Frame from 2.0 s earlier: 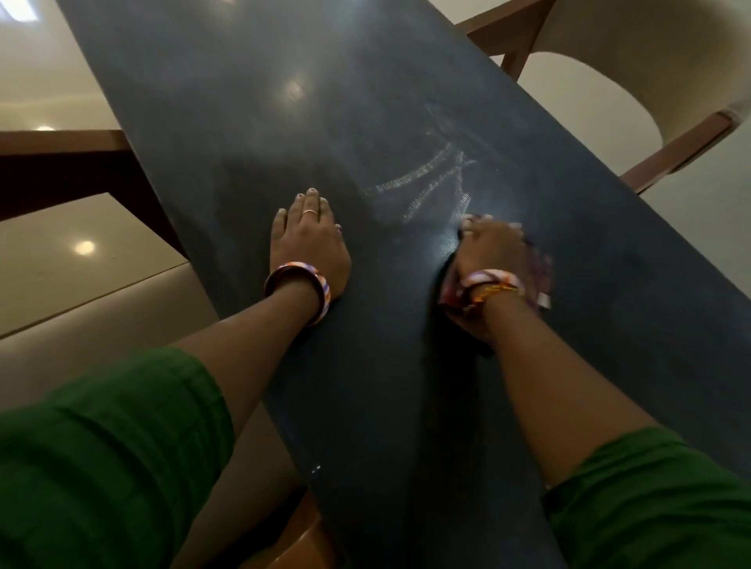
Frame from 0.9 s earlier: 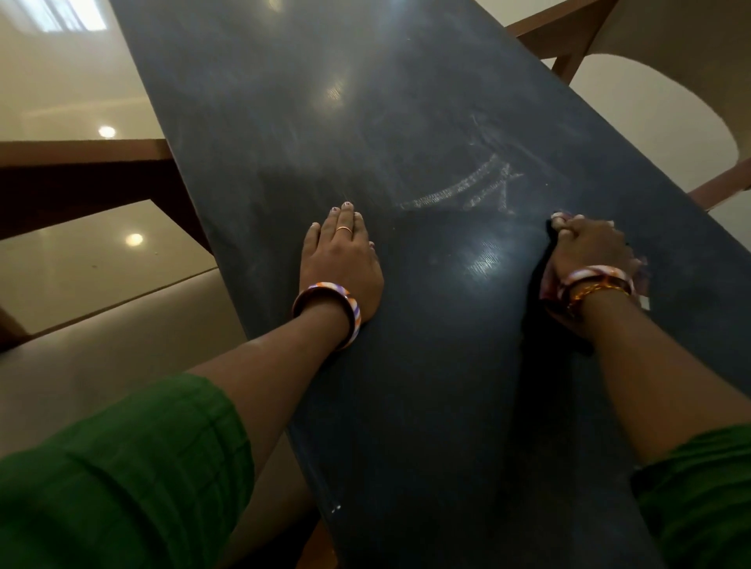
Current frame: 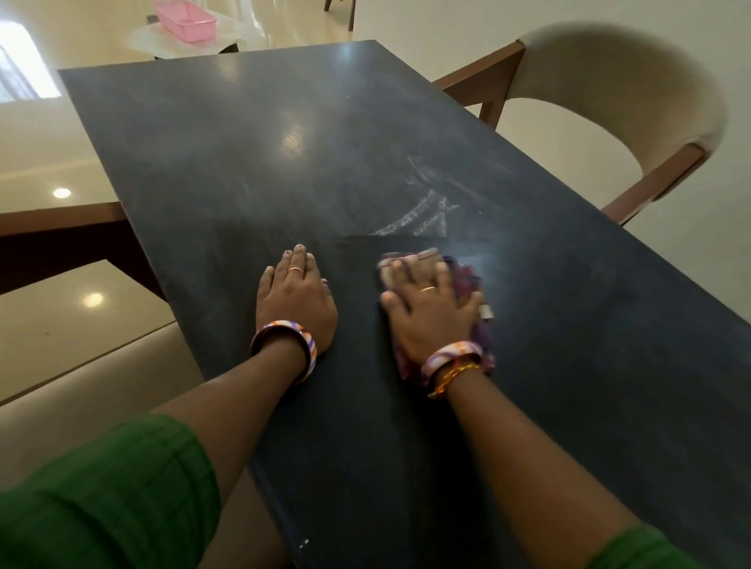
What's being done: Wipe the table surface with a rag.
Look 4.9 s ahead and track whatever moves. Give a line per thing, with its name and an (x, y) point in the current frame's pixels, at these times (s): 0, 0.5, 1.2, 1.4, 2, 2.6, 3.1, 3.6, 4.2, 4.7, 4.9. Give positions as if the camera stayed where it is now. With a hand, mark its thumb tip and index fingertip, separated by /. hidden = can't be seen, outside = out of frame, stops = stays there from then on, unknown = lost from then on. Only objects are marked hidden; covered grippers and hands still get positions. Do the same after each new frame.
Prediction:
purple checkered rag: (444, 307) (467, 255) (403, 254) (462, 228) (474, 216) (490, 203) (465, 202) (364, 189) (304, 261) (449, 331) (330, 411)
left hand: (320, 277)/(304, 245) (318, 276)/(303, 242) (320, 276)/(305, 242) (319, 277)/(305, 243) (319, 276)/(303, 243) (320, 275)/(306, 241) (319, 280)/(306, 254) (323, 284)/(309, 251) (161, 332)/(155, 314) (220, 443)/(239, 421) (229, 522)/(262, 482)
right hand: (386, 293)/(388, 259) (438, 224)/(418, 210) (378, 246)/(350, 236) (449, 207)/(421, 199) (430, 197)/(419, 187) (455, 191)/(466, 164) (421, 181)/(425, 165) (327, 173)/(330, 157) (232, 269)/(234, 234) (398, 308)/(407, 276) (258, 422)/(247, 366)

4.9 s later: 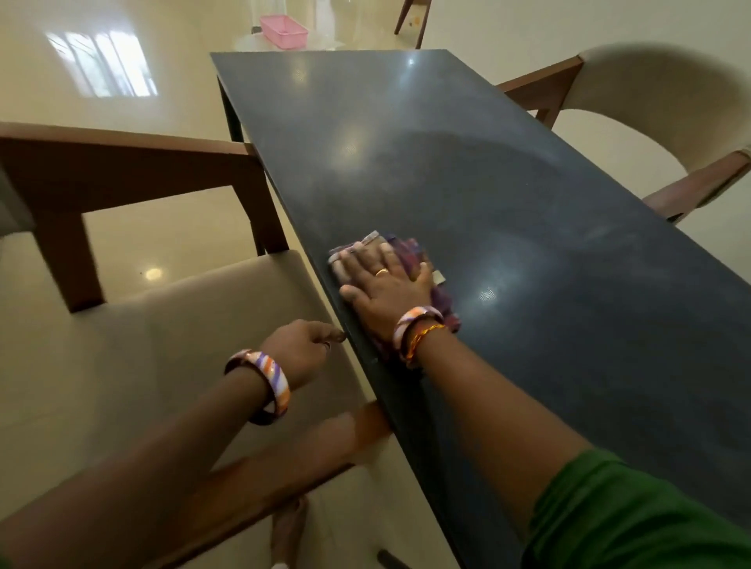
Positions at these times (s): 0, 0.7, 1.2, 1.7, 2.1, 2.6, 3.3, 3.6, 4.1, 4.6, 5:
purple checkered rag: (397, 287) outside (615, 445) (694, 308) (596, 233) (515, 188) (711, 301) outside outside (686, 135) (625, 87)
left hand: (323, 339)/(343, 327) outside (487, 450)/(468, 413) (533, 365)/(506, 340) (591, 297)/(564, 283) (599, 286)/(572, 271) outside outside outside outside/(746, 149) (688, 102)/(667, 107)
right hand: (347, 283)/(342, 247) outside (614, 498)/(568, 436) (658, 290)/(651, 263) (606, 225)/(591, 204) (532, 185)/(512, 171) outside/(746, 304) outside outside (725, 133)/outside (657, 87)/(676, 78)

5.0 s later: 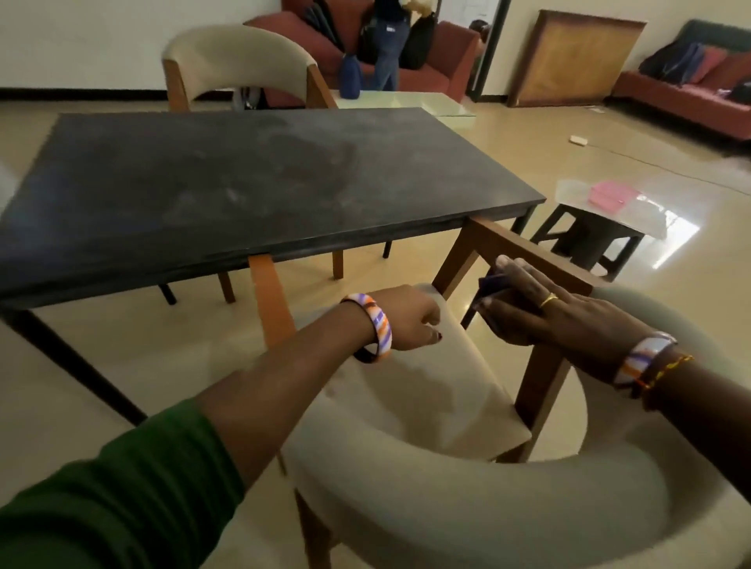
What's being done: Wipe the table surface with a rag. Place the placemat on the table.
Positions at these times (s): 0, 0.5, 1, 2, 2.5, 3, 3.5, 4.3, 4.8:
purple checkered rag: (495, 289) (606, 236) (621, 221) (634, 199) (611, 192) (611, 192) (611, 192) hidden hidden
white placemat with gold floral circles: (610, 209) (610, 209) (610, 209) (610, 209) (593, 232) (571, 242) (549, 251) (590, 193) (548, 142)
white placemat with gold floral circles: hidden hidden hidden hidden (586, 251) (556, 265) (526, 279) (528, 226) (469, 177)
left hand: (442, 329)/(440, 318) (618, 235)/(624, 237) (631, 186)/(648, 181) (632, 178)/(633, 174) (575, 198)/(566, 211) unknown
right hand: (562, 376)/(488, 298) (616, 253)/(632, 185) (667, 195)/(628, 199) (648, 180)/(641, 189) (629, 200)/(630, 211) unknown

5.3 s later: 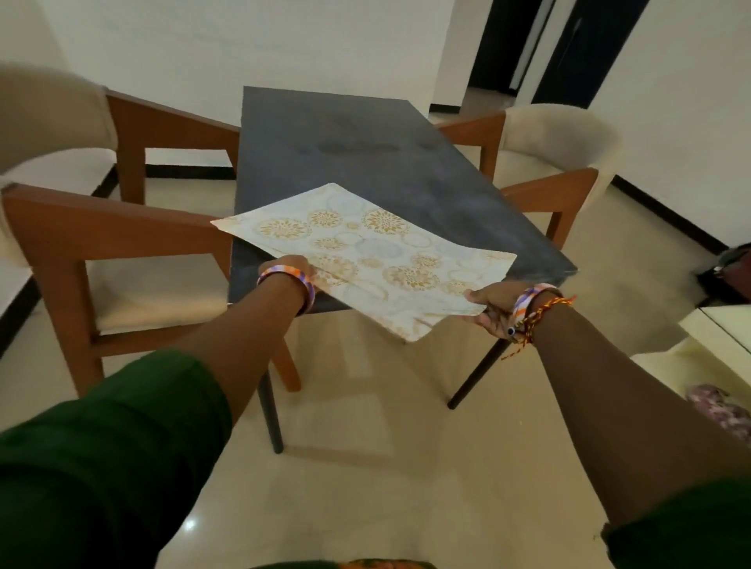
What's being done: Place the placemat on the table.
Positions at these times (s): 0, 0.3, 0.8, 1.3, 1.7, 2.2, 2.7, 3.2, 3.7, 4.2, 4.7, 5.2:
white placemat with gold floral circles: (370, 252) (443, 209) (451, 169) (432, 155) (423, 156) (427, 155) (429, 156) (427, 157) stops
white placemat with gold floral circles: (370, 258) (357, 272) (370, 194) stops
left hand: (311, 276)/(307, 275) (327, 255)/(304, 260) (429, 193)/(424, 195) (429, 178)/(406, 170) (447, 188)/(430, 178) stops
right hand: (471, 294)/(472, 302) (514, 245)/(505, 250) (483, 204)/(483, 217) (492, 194)/(492, 187) (480, 189)/(478, 180) (481, 185)/(479, 176) (485, 187)/(482, 181) stops

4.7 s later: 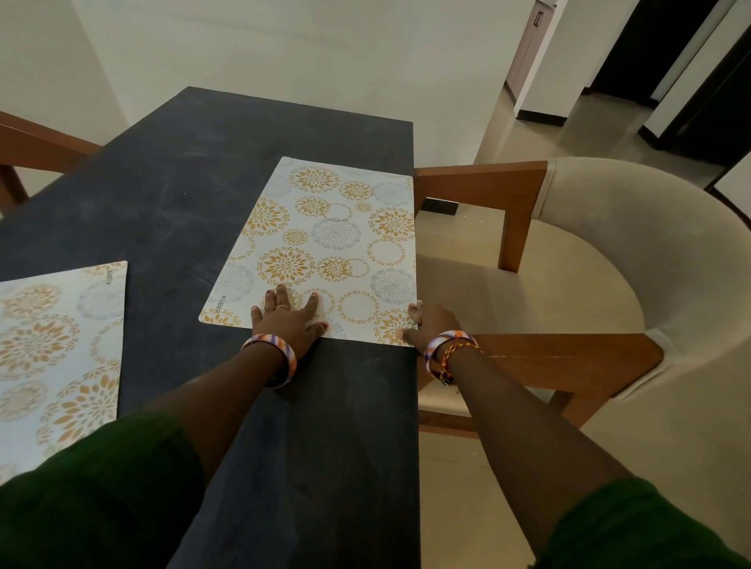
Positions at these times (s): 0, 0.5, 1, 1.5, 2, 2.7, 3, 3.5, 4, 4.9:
white placemat with gold floral circles: (42, 359) (42, 359) outside outside (107, 241) (100, 242) (97, 243) (96, 245) (80, 238) (95, 237)
left hand: (324, 321)/(313, 289) (324, 321)/(313, 289) (134, 392)/(116, 349) outside (53, 266)/(17, 238) (13, 262)/outside (9, 263)/outside (137, 311)/(97, 289) (98, 315)/(58, 291) (304, 345)/(297, 301)
right hand: (399, 329)/(414, 305) (397, 331)/(410, 306) (204, 406)/(213, 337) outside (100, 310)/(129, 256) (86, 311)/(116, 256) (83, 304)/(113, 255) (195, 366)/(192, 328) (161, 348)/(152, 306) (313, 358)/(296, 311)

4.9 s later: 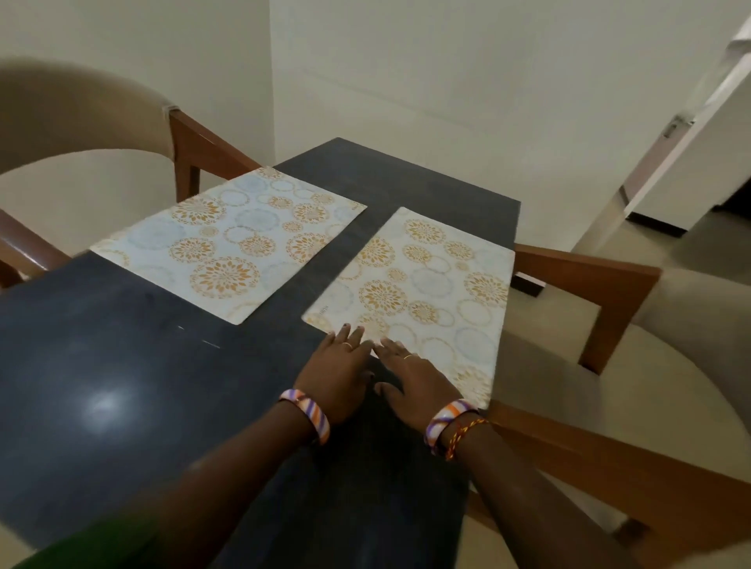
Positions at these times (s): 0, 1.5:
left hand: (382, 367)/(386, 327) outside
right hand: (386, 382)/(382, 335) outside

